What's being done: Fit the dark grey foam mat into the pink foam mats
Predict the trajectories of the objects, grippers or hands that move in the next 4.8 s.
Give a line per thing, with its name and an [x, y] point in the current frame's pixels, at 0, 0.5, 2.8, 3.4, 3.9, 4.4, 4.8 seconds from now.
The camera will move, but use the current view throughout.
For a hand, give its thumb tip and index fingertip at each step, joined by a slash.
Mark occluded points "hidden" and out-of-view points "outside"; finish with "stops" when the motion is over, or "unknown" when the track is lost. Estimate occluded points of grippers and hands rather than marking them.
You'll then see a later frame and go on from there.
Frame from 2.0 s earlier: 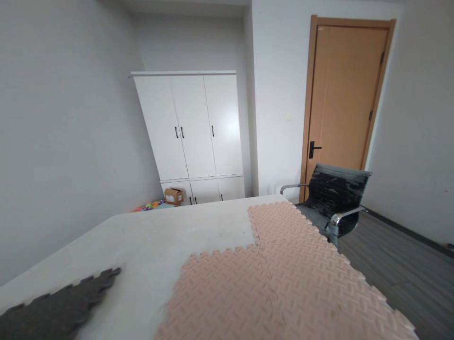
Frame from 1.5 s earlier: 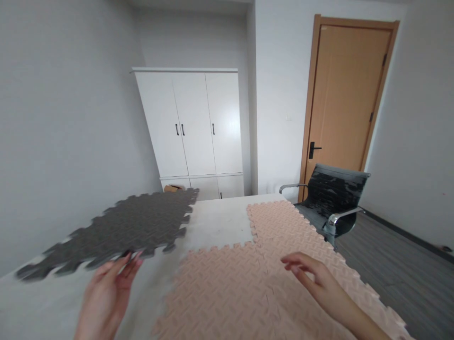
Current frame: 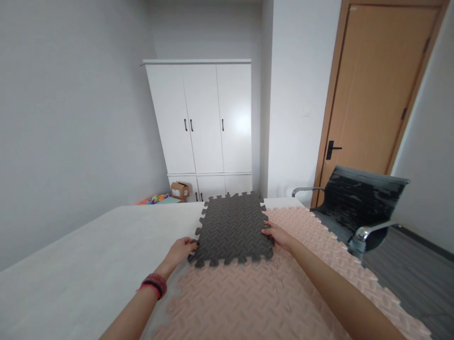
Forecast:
left hand: [199, 241]/[197, 245] [197, 244]/[192, 250] [238, 275]/[244, 273] [239, 271]/[242, 273] [238, 270]/[241, 273] stops

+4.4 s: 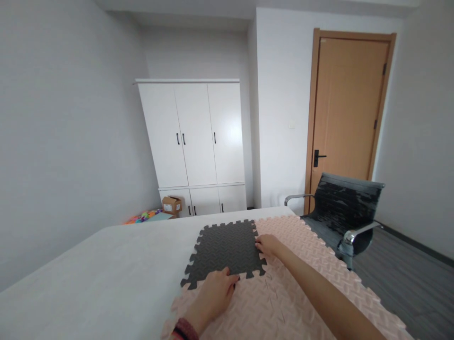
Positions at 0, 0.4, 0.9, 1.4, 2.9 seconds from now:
left hand: [232, 284]/[238, 286] [231, 284]/[238, 285] [228, 286]/[239, 281] [219, 288]/[236, 276] [192, 302]/[195, 288]
right hand: [253, 245]/[256, 243] [251, 242]/[254, 236] [247, 233]/[251, 229] [248, 228]/[250, 223] [253, 298]/[251, 276]

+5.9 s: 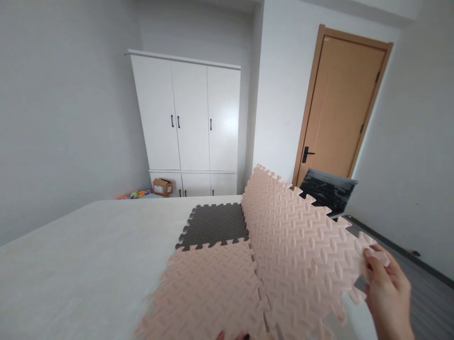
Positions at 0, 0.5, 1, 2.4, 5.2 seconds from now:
joined pair of pink foam mats: [287, 236] [293, 224] [297, 228] [312, 210] [241, 250]
right hand: [365, 251]/[370, 245] [362, 223]/[364, 220] [372, 226]/[370, 220] [365, 197]/[367, 203] [350, 279]/[336, 269]

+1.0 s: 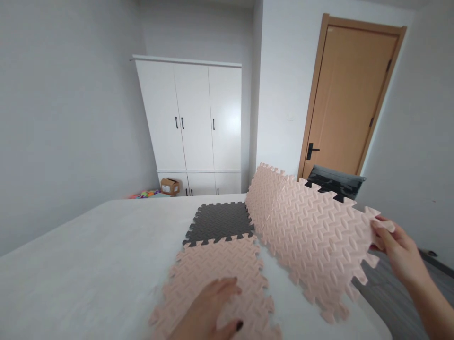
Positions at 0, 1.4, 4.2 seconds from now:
joined pair of pink foam mats: [298, 227] [314, 208] [239, 248]
right hand: [372, 225]/[371, 219] [367, 195]/[370, 201] [346, 279]/[334, 268]

